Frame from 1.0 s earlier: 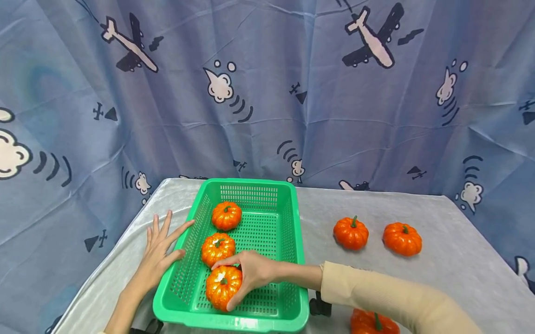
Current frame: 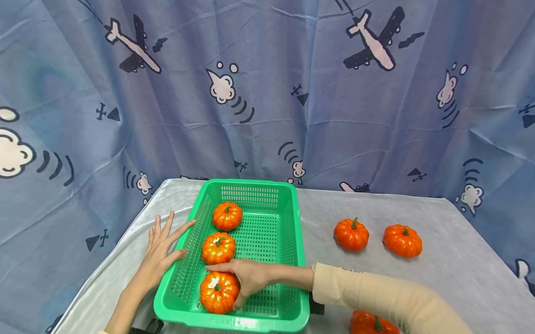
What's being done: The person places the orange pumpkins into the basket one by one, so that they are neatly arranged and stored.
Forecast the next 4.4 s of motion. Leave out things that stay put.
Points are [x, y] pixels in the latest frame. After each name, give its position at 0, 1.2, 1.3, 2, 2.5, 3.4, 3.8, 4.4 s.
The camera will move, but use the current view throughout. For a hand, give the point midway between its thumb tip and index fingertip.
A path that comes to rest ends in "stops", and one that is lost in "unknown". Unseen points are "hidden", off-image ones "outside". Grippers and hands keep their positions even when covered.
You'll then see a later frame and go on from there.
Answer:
small orange pumpkin: [374, 327] [374, 327] [374, 327] [374, 327] [374, 327] [370, 328] [373, 252] [325, 201]
right hand: [230, 288] [280, 251] [289, 252] [397, 278] [402, 302] [365, 317] [377, 251] [329, 201]

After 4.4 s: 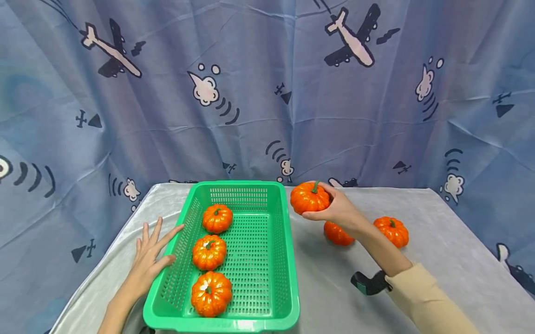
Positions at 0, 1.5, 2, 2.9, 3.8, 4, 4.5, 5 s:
small orange pumpkin: [310, 199] [244, 202] [246, 208] [251, 220] stops
right hand: [316, 197] [250, 205] [253, 210] [256, 220] [259, 203] [264, 198] [316, 221] [390, 226]

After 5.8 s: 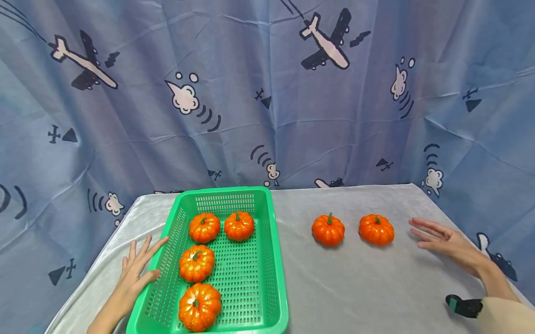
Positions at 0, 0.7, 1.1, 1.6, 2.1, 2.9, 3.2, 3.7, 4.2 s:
small orange pumpkin: [376, 229] [376, 229] [369, 224] [373, 217] [387, 221] [384, 232] [376, 233] [365, 233] [350, 232]
right hand: [421, 230] [405, 224] [382, 221] [380, 215] [390, 216] [386, 228] [379, 228] [366, 228] [351, 226]

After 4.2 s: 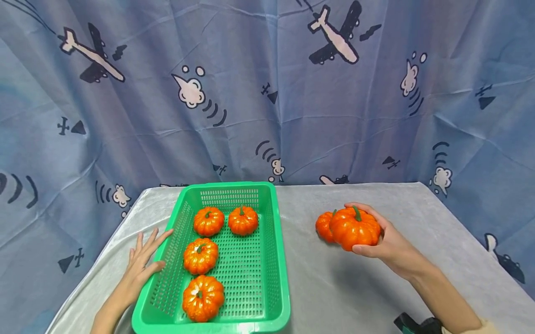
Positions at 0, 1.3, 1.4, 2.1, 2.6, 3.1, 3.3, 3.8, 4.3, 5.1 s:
small orange pumpkin: [355, 229] [312, 218] [308, 218] [283, 211] [271, 211] [257, 216] [253, 218] [245, 220] [241, 227] [239, 239]
right hand: [356, 223] [315, 215] [311, 214] [287, 206] [274, 206] [260, 212] [256, 213] [248, 218] [246, 226] [245, 239]

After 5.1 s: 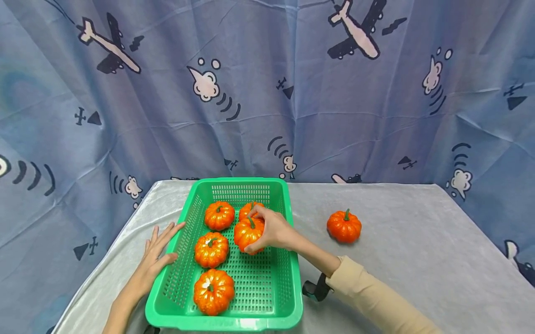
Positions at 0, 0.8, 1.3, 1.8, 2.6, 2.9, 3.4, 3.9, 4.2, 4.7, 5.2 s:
small orange pumpkin: [251, 235] [251, 246] [253, 247] stops
right hand: [256, 235] [255, 246] [259, 249] [259, 251] [258, 246] [260, 229] [294, 219] [334, 213] [368, 213] [390, 220] [395, 229]

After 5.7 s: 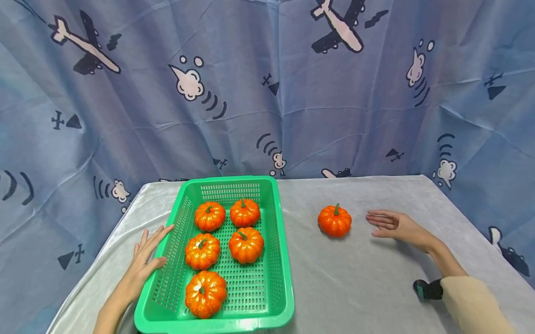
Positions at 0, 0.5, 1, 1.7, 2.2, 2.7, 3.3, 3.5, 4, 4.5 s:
small orange pumpkin: [334, 221] [334, 221] [334, 221] [330, 217] [341, 210] [347, 202] [334, 217] [328, 226] [307, 236] [267, 240]
right hand: [378, 221] [367, 219] [352, 215] [334, 216] [345, 209] [350, 200] [337, 216] [330, 226] [311, 235] [272, 238]

